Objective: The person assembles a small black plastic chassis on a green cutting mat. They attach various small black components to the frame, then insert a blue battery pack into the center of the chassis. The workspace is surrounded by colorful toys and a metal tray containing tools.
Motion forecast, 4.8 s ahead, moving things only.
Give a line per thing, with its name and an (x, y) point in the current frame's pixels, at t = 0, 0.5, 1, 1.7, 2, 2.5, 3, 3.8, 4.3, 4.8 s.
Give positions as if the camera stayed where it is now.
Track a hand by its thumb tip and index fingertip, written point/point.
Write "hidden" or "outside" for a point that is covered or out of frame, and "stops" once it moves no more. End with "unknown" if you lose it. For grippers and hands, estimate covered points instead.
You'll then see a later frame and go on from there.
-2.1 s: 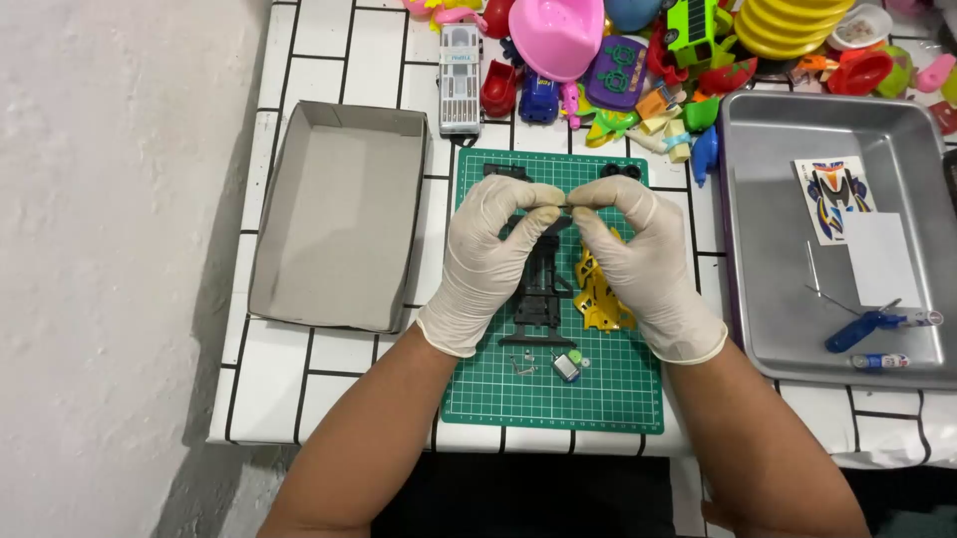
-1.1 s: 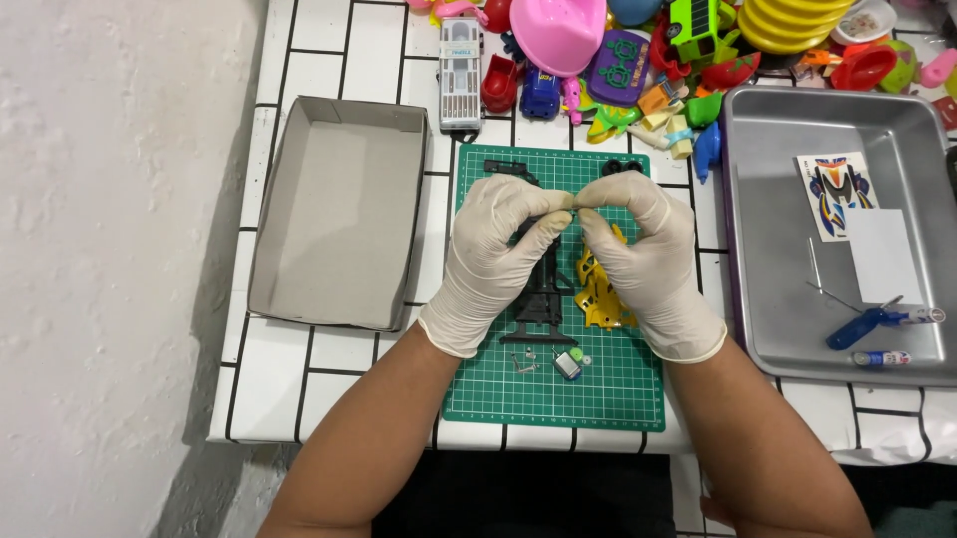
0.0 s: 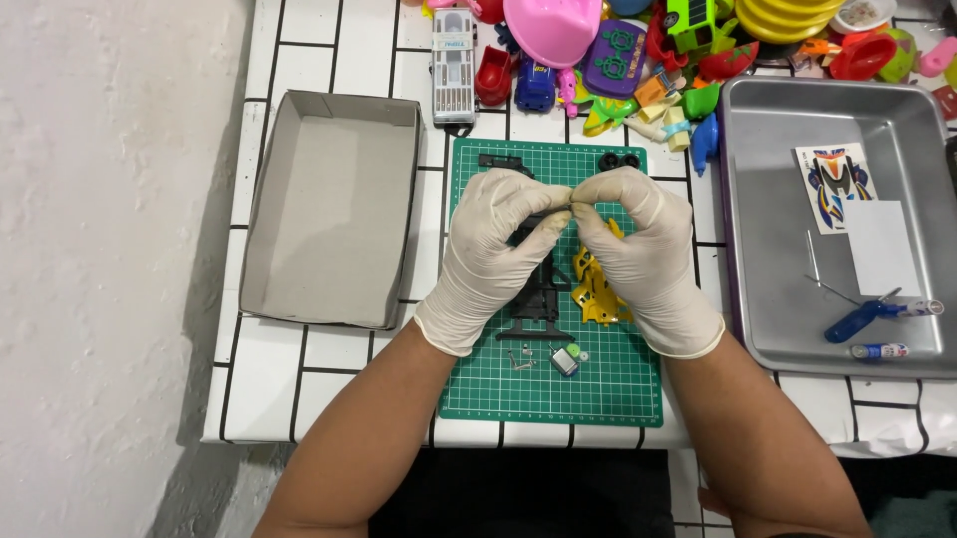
right hand: (578, 197)/(574, 201) (582, 196)/(576, 206) (583, 198)/(579, 213) (568, 205)/(577, 208) (574, 206)/(584, 219) (575, 210)/(588, 225) (571, 204)/(580, 209) (578, 207)/(586, 221) (579, 204)/(582, 210) (583, 202)/(582, 213)

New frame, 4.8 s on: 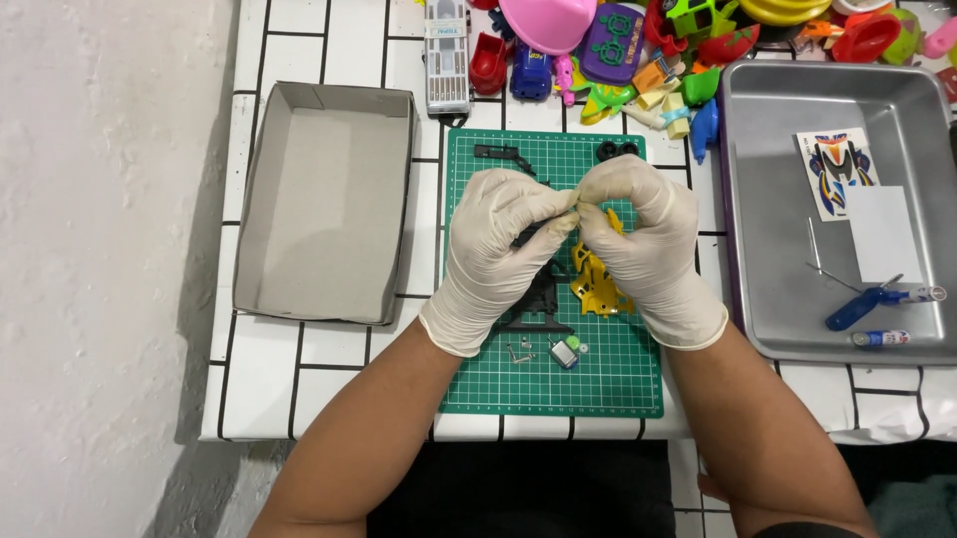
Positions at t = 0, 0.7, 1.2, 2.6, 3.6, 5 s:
left hand: (575, 210)/(574, 195) (569, 202)/(563, 183) (569, 202)/(561, 178) (523, 170)/(533, 151) (518, 217)/(514, 202) (519, 222)/(517, 204)
right hand: (581, 193)/(580, 204) (579, 190)/(581, 189) (569, 194)/(575, 193) (562, 208)/(560, 213) (541, 231)/(549, 235) (552, 219)/(555, 217)

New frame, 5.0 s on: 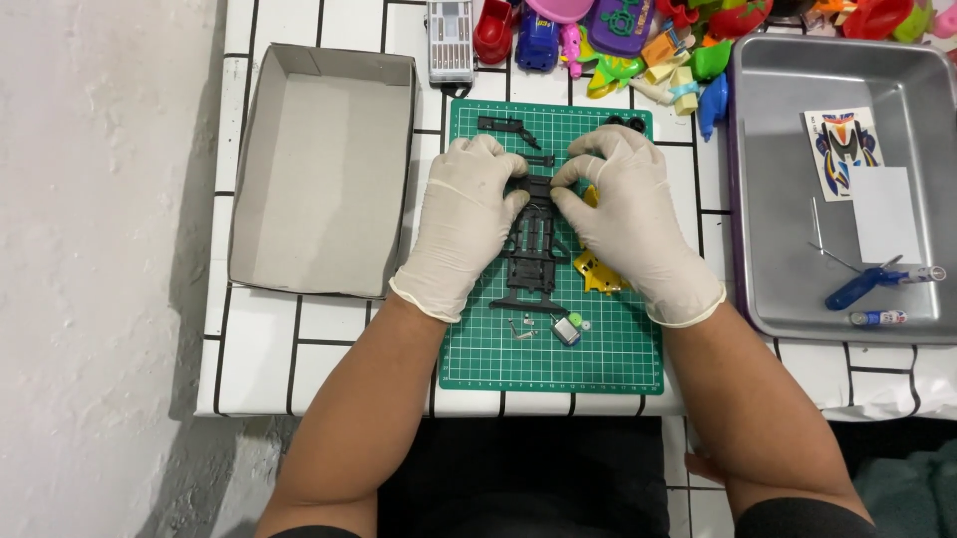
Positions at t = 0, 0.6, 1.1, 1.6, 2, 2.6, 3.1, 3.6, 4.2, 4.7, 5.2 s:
left hand: (523, 197)/(522, 178) (522, 184)/(522, 167) (514, 149)/(526, 140) (521, 157)/(533, 140) (533, 146)/(538, 131) (547, 147)/(556, 149) (519, 172)/(529, 156) (521, 200)/(515, 174) (518, 203)/(506, 164) (528, 196)/(518, 163) (539, 188)/(531, 149)
right hand: (557, 194)/(561, 192) (585, 164)/(578, 157) (557, 149)/(555, 143) (532, 148)/(542, 139) (547, 149)/(555, 147) (563, 160)/(566, 153) (568, 189)/(564, 191) (557, 202)/(561, 204) (555, 204)/(561, 210) (557, 207)/(563, 212) (568, 193)/(576, 196)

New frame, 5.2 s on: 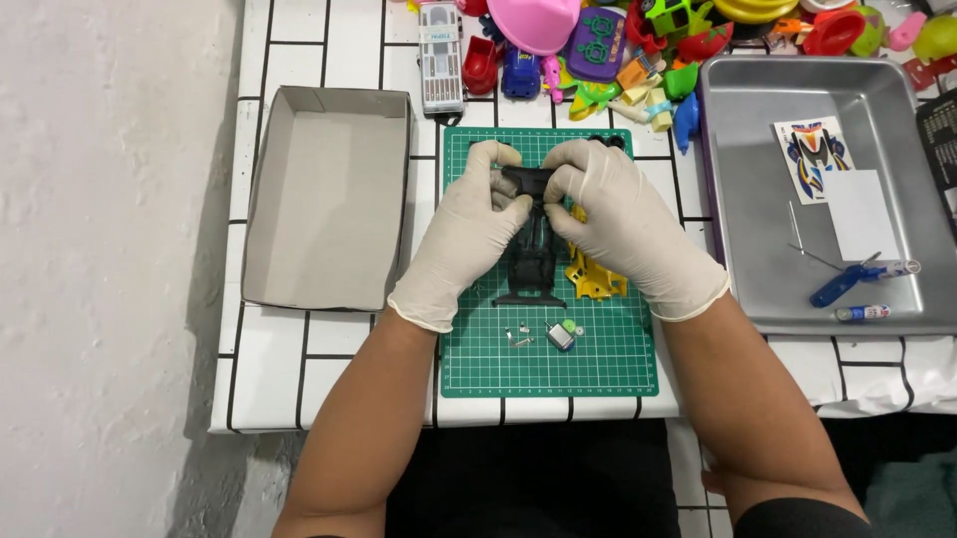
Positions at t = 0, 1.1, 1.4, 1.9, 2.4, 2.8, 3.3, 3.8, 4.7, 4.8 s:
left hand: (526, 201)/(517, 166) (522, 202)/(510, 170) (513, 215)/(495, 187) (516, 215)/(498, 186) (513, 213)/(499, 185) (515, 213)/(499, 183) (514, 212)/(499, 185) (514, 211)/(500, 184) (498, 167)/(499, 162) (493, 159)/(497, 155)
right hand: (554, 205)/(561, 207) (548, 216)/(537, 197) (537, 225)/(529, 209) (536, 220)/(526, 206) (536, 218)/(527, 204) (536, 216)/(527, 204) (538, 215)/(526, 202) (537, 215)/(525, 201) (543, 210)/(531, 194) (551, 195)/(536, 182)

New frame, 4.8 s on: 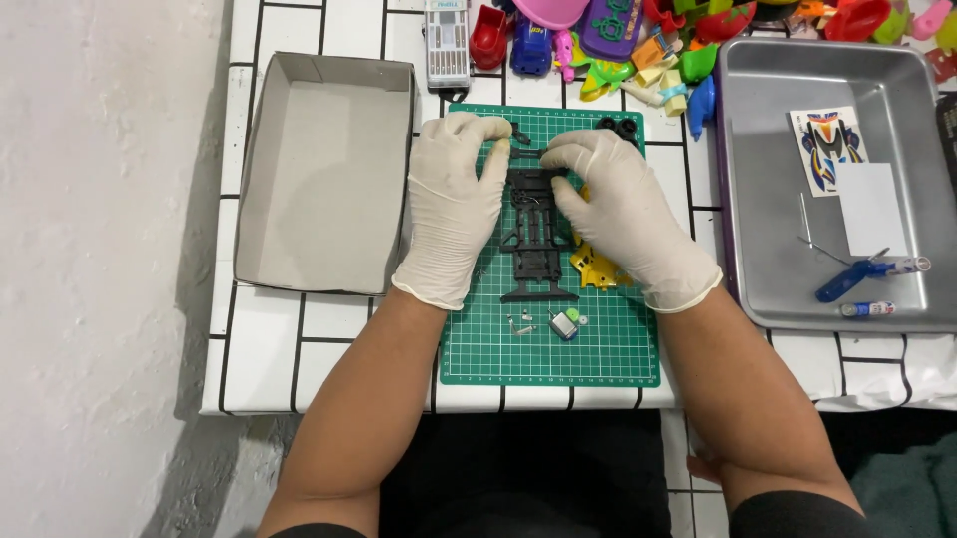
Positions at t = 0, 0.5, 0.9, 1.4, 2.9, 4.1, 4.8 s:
small black plastic cover piece: (499, 126) (499, 126) (501, 126) (502, 126) (539, 176) (533, 180) (531, 181)
left hand: (502, 140)/(507, 136) (494, 132)/(500, 116) (485, 128)/(489, 109) (491, 123)/(491, 122) (530, 180)/(540, 166) (512, 197)/(521, 188) (512, 197)/(518, 194)
right hand: (560, 180)/(546, 166) (606, 133)/(593, 124) (598, 138)/(586, 130) (591, 143)/(576, 134) (568, 185)/(558, 162) (557, 198)/(546, 183) (558, 195)/(545, 184)

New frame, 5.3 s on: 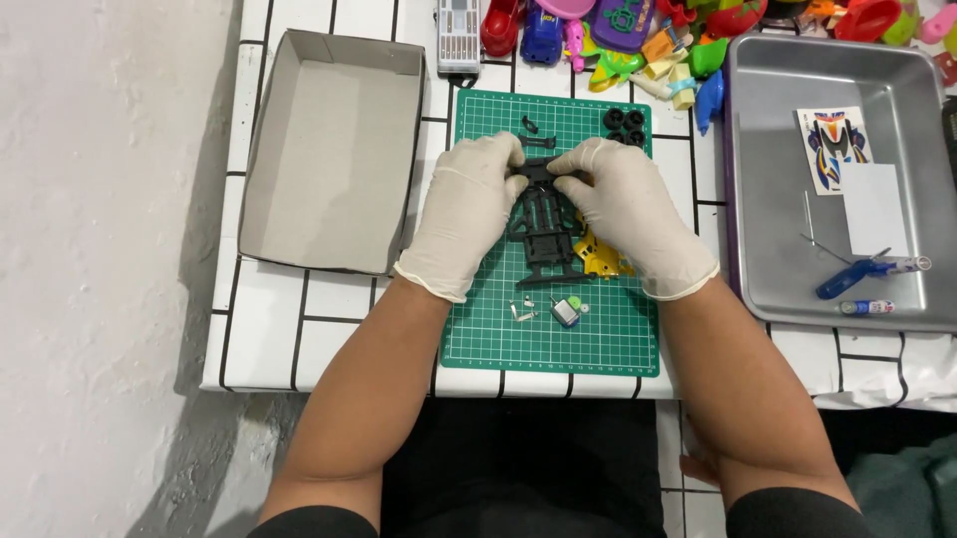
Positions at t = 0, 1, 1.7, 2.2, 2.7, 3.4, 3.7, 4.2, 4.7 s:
black plastic car chassis: (546, 221) (548, 170) (547, 168) (550, 157) (552, 158) (565, 161) stops
left hand: (523, 179)/(521, 168) (534, 124)/(527, 115) (535, 122)/(533, 106) (532, 123)/(528, 100) (532, 126)/(532, 102) (565, 137)/(556, 113) (562, 139)/(552, 121) (554, 141)/(542, 111) (555, 133)/(543, 109)
right hand: (563, 181)/(550, 169) (577, 133)/(586, 117) (568, 131)/(580, 106) (574, 136)/(583, 120) (575, 143)/(589, 126) (584, 143)/(594, 133) (580, 144)/(587, 136) (580, 156)/(588, 135) (587, 150)/(592, 128)

